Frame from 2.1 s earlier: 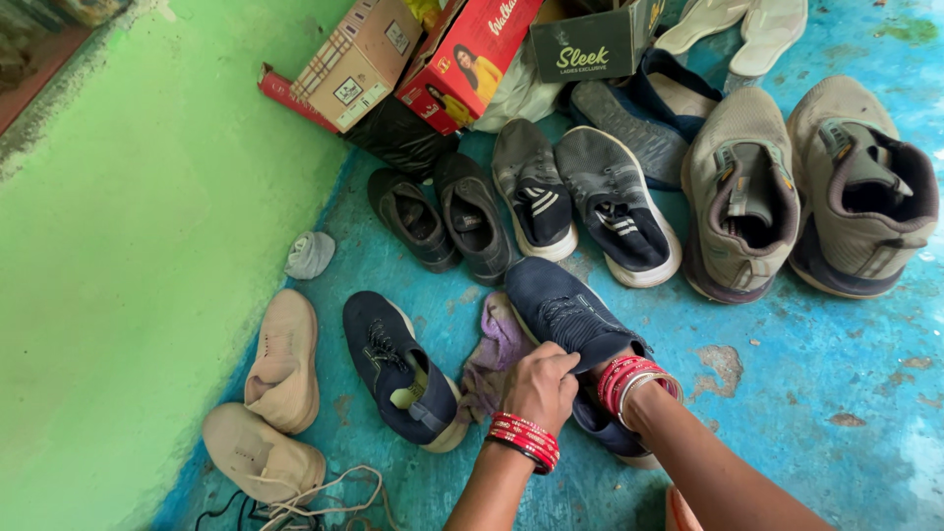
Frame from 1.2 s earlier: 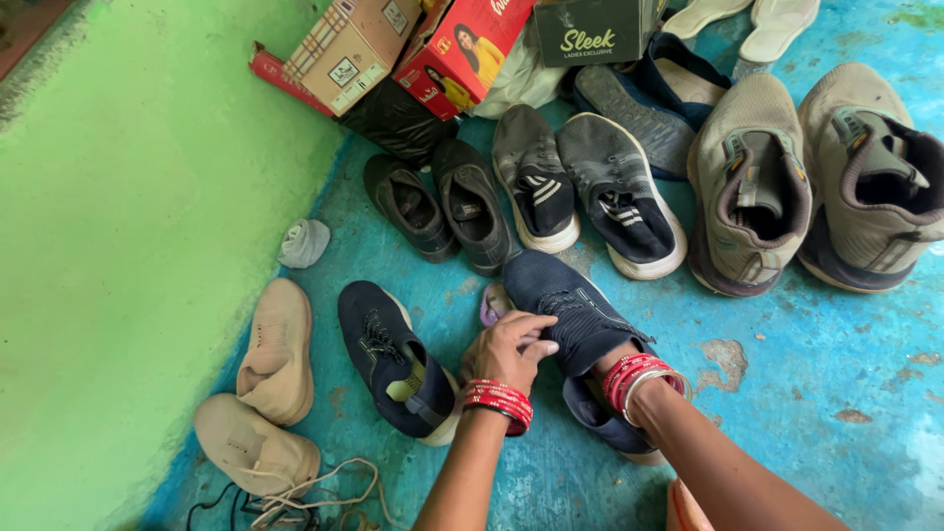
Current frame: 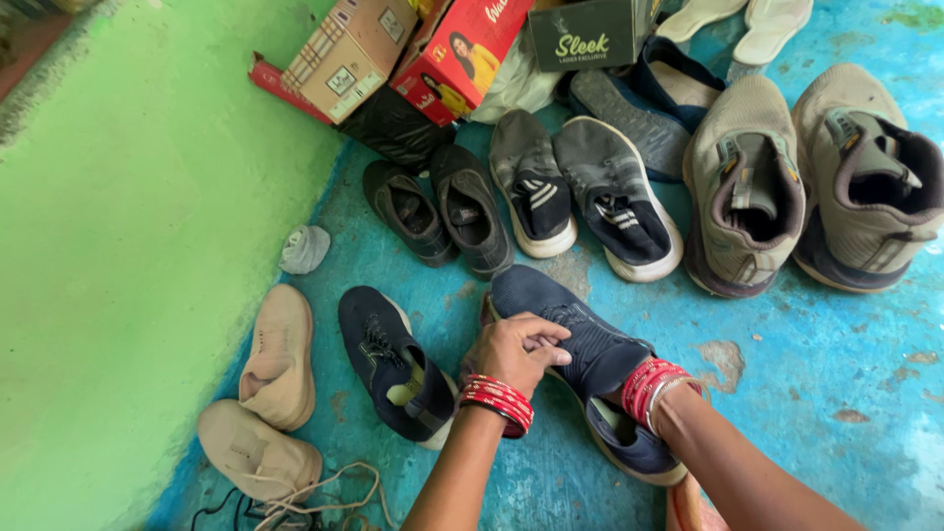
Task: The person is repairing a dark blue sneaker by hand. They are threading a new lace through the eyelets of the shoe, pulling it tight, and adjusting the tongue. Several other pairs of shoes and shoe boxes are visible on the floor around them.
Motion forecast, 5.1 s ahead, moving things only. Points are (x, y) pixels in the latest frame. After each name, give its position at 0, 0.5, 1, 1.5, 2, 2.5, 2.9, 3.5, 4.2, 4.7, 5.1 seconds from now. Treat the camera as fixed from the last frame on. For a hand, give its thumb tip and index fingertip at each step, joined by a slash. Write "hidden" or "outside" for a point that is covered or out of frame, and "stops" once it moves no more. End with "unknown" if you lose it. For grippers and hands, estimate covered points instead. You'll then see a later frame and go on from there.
dark blue sneaker: (588, 361) (586, 359) (584, 368) (583, 364) (582, 361) (582, 360) (585, 374) (580, 356) (566, 369) stops
dark shoelace: (575, 338) (571, 320) (571, 339) (569, 338) (557, 328) (564, 334) (567, 330) (570, 324) (545, 342) stops
left hand: (564, 359)/(563, 335) (571, 347)/(570, 322) (562, 352)/(559, 329) (545, 331)/(546, 331) (527, 302)/(529, 302) (540, 336)/(541, 336) (554, 342)/(556, 339) (536, 332)/(536, 332) (525, 357)/(517, 349) (497, 339)/(510, 326) (522, 354)/(509, 353)
right hand: (600, 350)/(596, 345) (594, 353)/(591, 347) (591, 359)/(588, 353) (584, 365)/(581, 358) (581, 370)/(577, 363) (573, 379)/(569, 371) (570, 382)/(567, 373) (567, 386)/(565, 377) (565, 390)/(562, 380) stops

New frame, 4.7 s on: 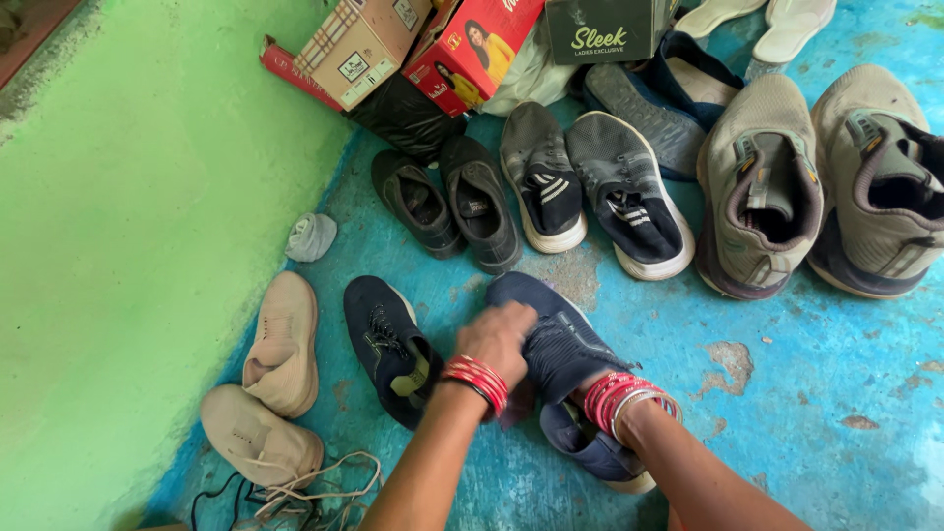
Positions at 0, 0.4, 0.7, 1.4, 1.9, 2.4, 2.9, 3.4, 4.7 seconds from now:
dark blue sneaker: (571, 367) (571, 364) (571, 368) (570, 356) (565, 356) (549, 358) (575, 371) (575, 362) (570, 365)
dark shoelace: (552, 341) (550, 339) (553, 343) (559, 326) (546, 333) (513, 315) (532, 261) (559, 287) (629, 301)
left hand: (505, 333)/(517, 320) (529, 349)/(516, 348) (530, 357)/(523, 355) (542, 327)/(531, 327) (530, 328)/(515, 335) (474, 247)/(463, 253) (525, 199)/(516, 208) (543, 376)/(527, 326) (524, 389)/(539, 325)
right hand: (567, 388)/(565, 377) (566, 390)/(563, 377) (565, 395)/(562, 382) (569, 337)/(583, 353) (562, 335)/(580, 345) (560, 356)/(577, 361) (512, 303)/(510, 309) (587, 180)/(574, 201) (600, 370)/(596, 351)

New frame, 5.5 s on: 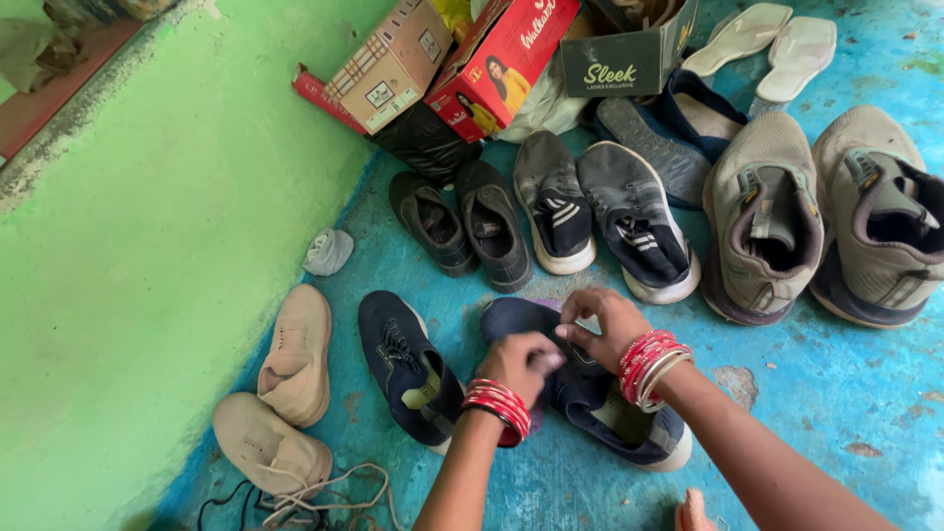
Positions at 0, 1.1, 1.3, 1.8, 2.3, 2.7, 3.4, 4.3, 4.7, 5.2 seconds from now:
dark blue sneaker: (584, 383) (561, 380) (581, 393) (581, 393) (581, 393) (584, 379) (576, 363) (582, 337) (585, 340) (584, 350)
dark shoelace: (565, 351) (502, 331) (484, 337) (539, 331) (546, 335) (538, 359) (520, 352) (573, 348) (573, 355) (581, 350)
left hand: (549, 355)/(548, 347) (451, 238)/(467, 240) (410, 236)/(430, 240) (528, 297)/(534, 325) (533, 299)/(532, 298) (516, 306)/(517, 297) (398, 270)/(403, 263) (554, 316)/(548, 305) (545, 326)/(541, 317) (556, 341)/(545, 326)
right hand: (562, 330)/(574, 321) (526, 380)/(528, 378) (534, 392)/(530, 396) (551, 271)/(535, 275) (553, 308)/(553, 318) (573, 370)/(619, 403) (585, 343)/(592, 358) (570, 347)/(597, 346) (569, 350)/(604, 357) (570, 363)/(601, 364)

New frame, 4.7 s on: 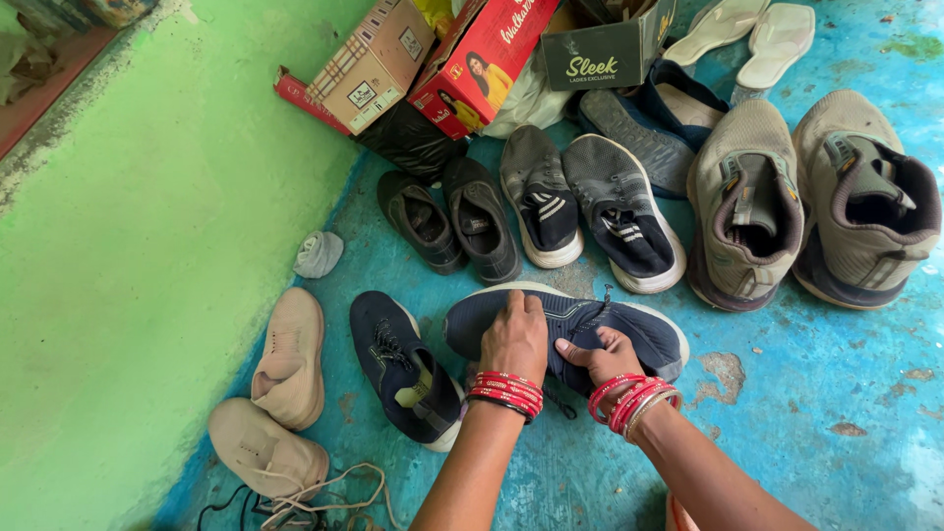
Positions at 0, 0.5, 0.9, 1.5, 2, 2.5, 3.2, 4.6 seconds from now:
dark blue sneaker: (568, 330) (569, 340) (570, 350) (568, 357) (562, 359) (565, 366) stops
dark shoelace: (559, 345) (568, 341) (551, 358) (526, 372) (525, 370) (532, 378) (543, 362) (562, 336)
left hand: (531, 318)/(527, 309) (543, 332)/(532, 318) (539, 332)/(540, 330) (518, 341)/(516, 332) (511, 340)/(519, 336) (510, 372)/(519, 336) (512, 361)/(512, 340) (543, 367)/(536, 369)
right hand: (557, 341)/(591, 347) (560, 354)/(589, 354) (576, 358)/(581, 342) (584, 344)/(577, 337) (592, 357)/(586, 359) (582, 345)/(579, 350) (753, 255)/(764, 234) (576, 358)/(568, 349)

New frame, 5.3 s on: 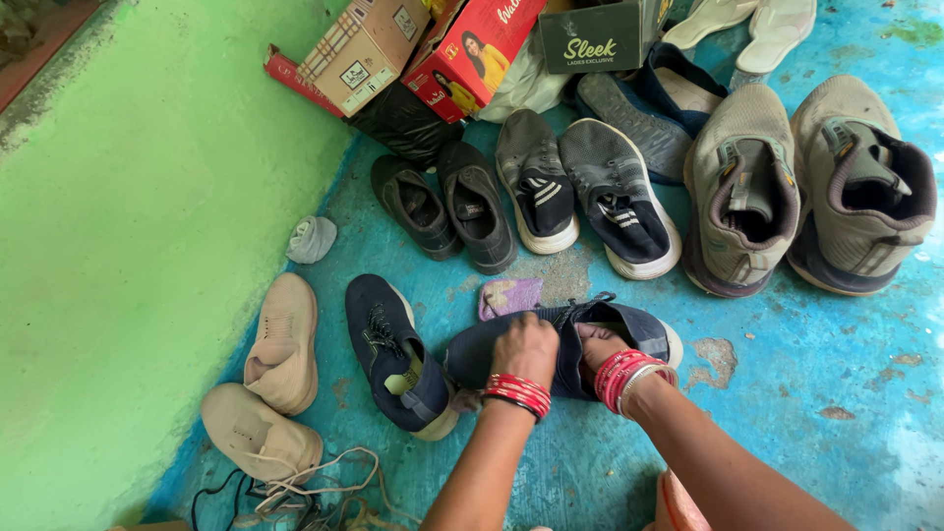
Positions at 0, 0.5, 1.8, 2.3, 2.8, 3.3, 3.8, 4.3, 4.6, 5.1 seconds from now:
dark blue sneaker: (566, 354) (563, 352) (601, 345) (584, 346) (586, 344) (585, 344) (586, 345) (586, 348) (584, 348) (572, 315)
dark shoelace: (568, 316) (556, 319) (659, 277) (564, 343) (572, 343) (572, 345) (572, 345) (574, 345) (574, 345) (560, 291)
left hand: (536, 336)/(535, 331) (516, 337)/(525, 327) (588, 306)/(596, 294) (537, 325)/(545, 320) (548, 345)/(555, 339) (562, 368)/(566, 344) (557, 357)/(554, 358) (561, 366)/(557, 362) (558, 364)/(556, 359) (559, 337)/(564, 307)
right hand: (572, 340)/(565, 334) (584, 324)/(579, 328) (678, 199)/(660, 199) (622, 360)/(609, 345) (614, 359)/(597, 359) (605, 360)/(596, 364) (601, 360)/(588, 362) (600, 370)/(594, 368) (595, 368)/(591, 364) (584, 324)/(581, 306)

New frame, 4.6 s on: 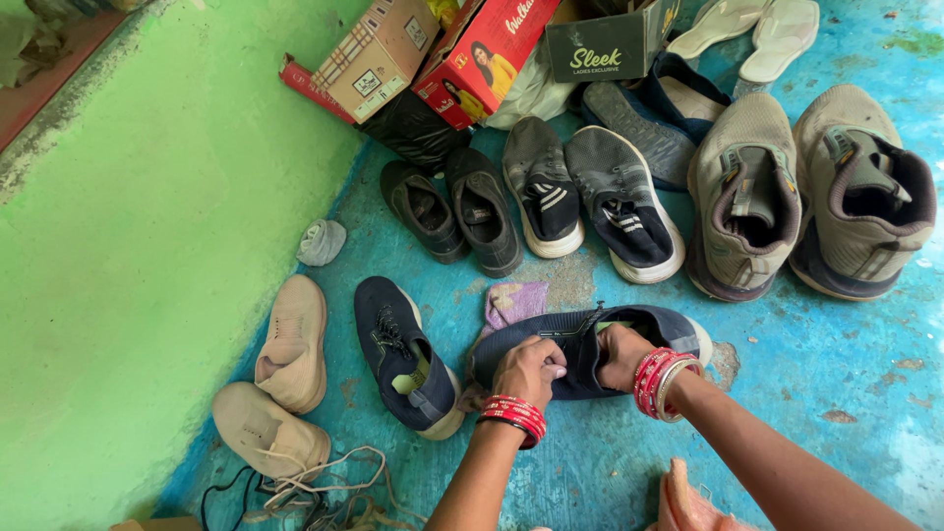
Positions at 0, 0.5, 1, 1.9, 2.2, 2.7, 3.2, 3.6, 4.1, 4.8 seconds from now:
dark blue sneaker: (586, 353) (573, 320) (575, 303) (588, 288) (596, 279) (588, 281) (615, 276) (615, 275) (611, 275) (606, 287)
dark shoelace: (575, 350) (561, 296) (582, 289) (595, 270) (602, 260) (591, 264) (622, 266) (622, 264) (618, 264) (614, 272)
left hand: (559, 367)/(558, 363) (560, 340)/(564, 311) (587, 314)/(562, 298) (577, 309)/(540, 262) (607, 336)/(590, 281) (572, 322)/(574, 294) (591, 328)/(604, 295) (587, 326)/(602, 288) (590, 330)/(596, 284) (588, 338)/(595, 291)
right hand: (596, 373)/(592, 369) (585, 329)/(583, 312) (611, 315)/(593, 302) (601, 326)/(601, 303) (593, 328)/(592, 306) (595, 323)/(593, 307) (616, 303)/(610, 288) stops

